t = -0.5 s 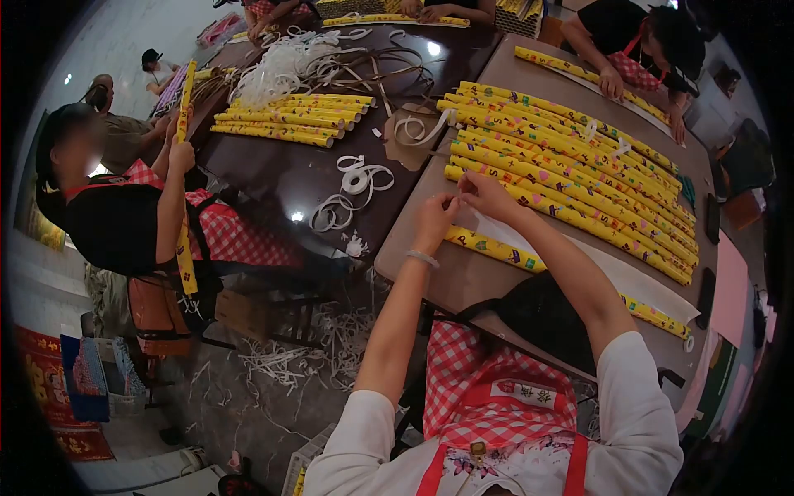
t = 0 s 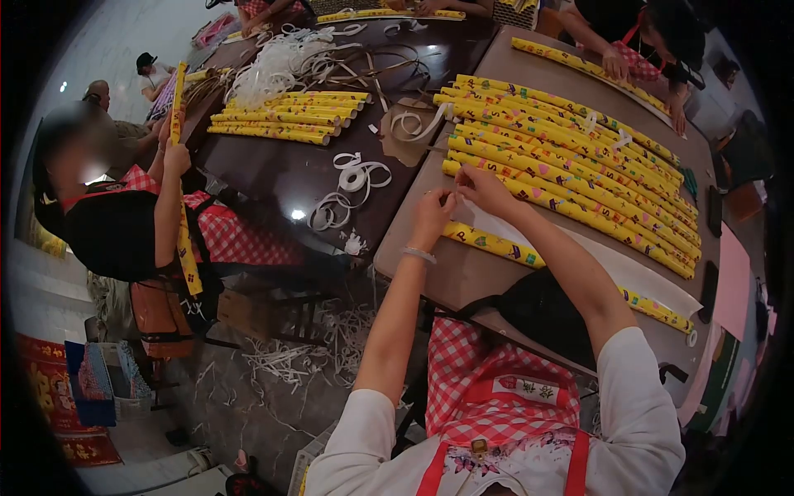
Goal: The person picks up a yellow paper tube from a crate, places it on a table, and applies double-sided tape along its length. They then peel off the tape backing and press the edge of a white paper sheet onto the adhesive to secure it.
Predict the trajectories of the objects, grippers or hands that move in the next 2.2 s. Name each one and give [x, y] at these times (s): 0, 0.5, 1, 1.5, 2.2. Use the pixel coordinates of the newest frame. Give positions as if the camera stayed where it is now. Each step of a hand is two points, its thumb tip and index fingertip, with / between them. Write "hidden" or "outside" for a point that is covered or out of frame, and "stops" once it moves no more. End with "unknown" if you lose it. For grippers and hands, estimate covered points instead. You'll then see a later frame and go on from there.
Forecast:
yellow patterned paper tube: [536, 259] [536, 259] [536, 259] [603, 279] [608, 290]
white paper sheet: [598, 258] [595, 255] [604, 258] [609, 260] [614, 273]
left hand: [454, 194]/[448, 194] [454, 195]/[448, 194] [454, 196]/[449, 196] [465, 225]/[467, 217] [478, 233]/[477, 228]
right hand: [460, 189]/[461, 181] [488, 193]/[481, 183] [535, 212]/[535, 207] [644, 303]/[645, 294] [648, 322]/[653, 310]

